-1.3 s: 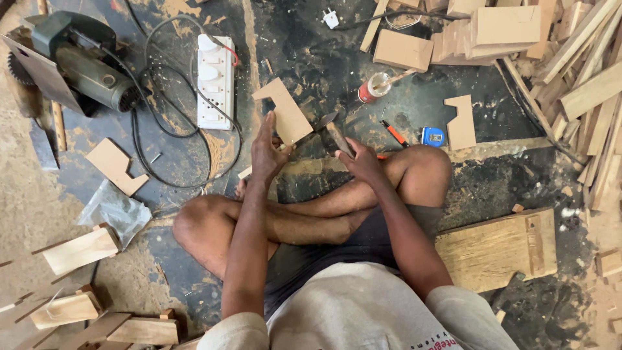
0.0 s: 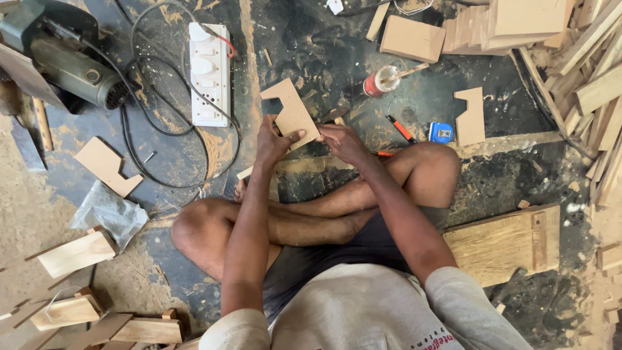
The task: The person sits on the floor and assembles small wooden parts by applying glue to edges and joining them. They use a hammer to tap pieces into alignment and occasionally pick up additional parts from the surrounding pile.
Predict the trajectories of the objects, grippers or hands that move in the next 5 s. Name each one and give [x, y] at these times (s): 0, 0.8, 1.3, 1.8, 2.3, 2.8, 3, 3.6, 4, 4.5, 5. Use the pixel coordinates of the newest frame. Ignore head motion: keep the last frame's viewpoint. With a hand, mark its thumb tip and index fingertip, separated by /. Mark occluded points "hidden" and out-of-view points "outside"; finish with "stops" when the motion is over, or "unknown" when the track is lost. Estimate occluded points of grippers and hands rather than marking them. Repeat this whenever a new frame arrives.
wooden-handled hammer: [338, 121] [349, 126] [342, 151] [332, 147] [347, 150] [328, 149] [345, 150] [334, 147] [348, 150] [326, 150] [347, 149]
right hand: [322, 137]/[312, 127] [346, 153]/[361, 141] [342, 175]/[350, 151] [340, 173]/[344, 147] [345, 172]/[357, 150] [337, 177]/[340, 154] [344, 172]/[354, 151] [340, 173]/[347, 151] [346, 171]/[355, 151] [338, 175]/[338, 152] [347, 169]/[354, 148]

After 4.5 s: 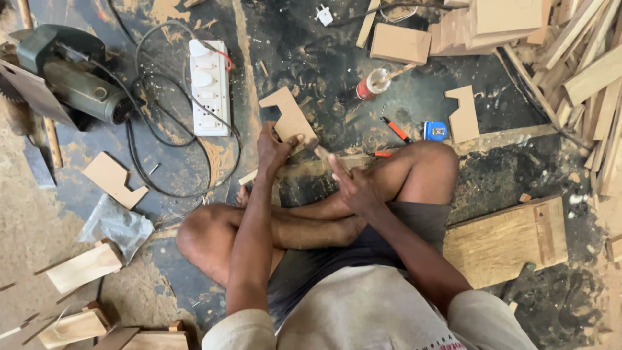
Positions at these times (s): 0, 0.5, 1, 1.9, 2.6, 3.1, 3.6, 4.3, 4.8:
wooden-handled hammer: [325, 156] [344, 153] [326, 151] [329, 148] hidden hidden hidden hidden [348, 168]
notched panel and board assembly: [291, 122] [292, 123] [291, 123] [290, 120] [307, 154] [304, 174] [311, 202] [285, 127] [283, 120]
left hand: [301, 136]/[283, 125] [301, 137]/[283, 128] [302, 138]/[283, 128] [297, 131]/[281, 123] [295, 147]/[293, 136] [305, 180]/[290, 152] [317, 211]/[287, 164] [255, 164]/[230, 148] [263, 188]/[246, 178]
right hand: [338, 179]/[336, 157] [346, 172]/[351, 151] [340, 176]/[339, 152] [338, 176]/[342, 148] [308, 185]/[336, 123] [343, 179]/[333, 169] [356, 221]/[337, 170] [325, 143]/[321, 126] [312, 115]/[296, 113]

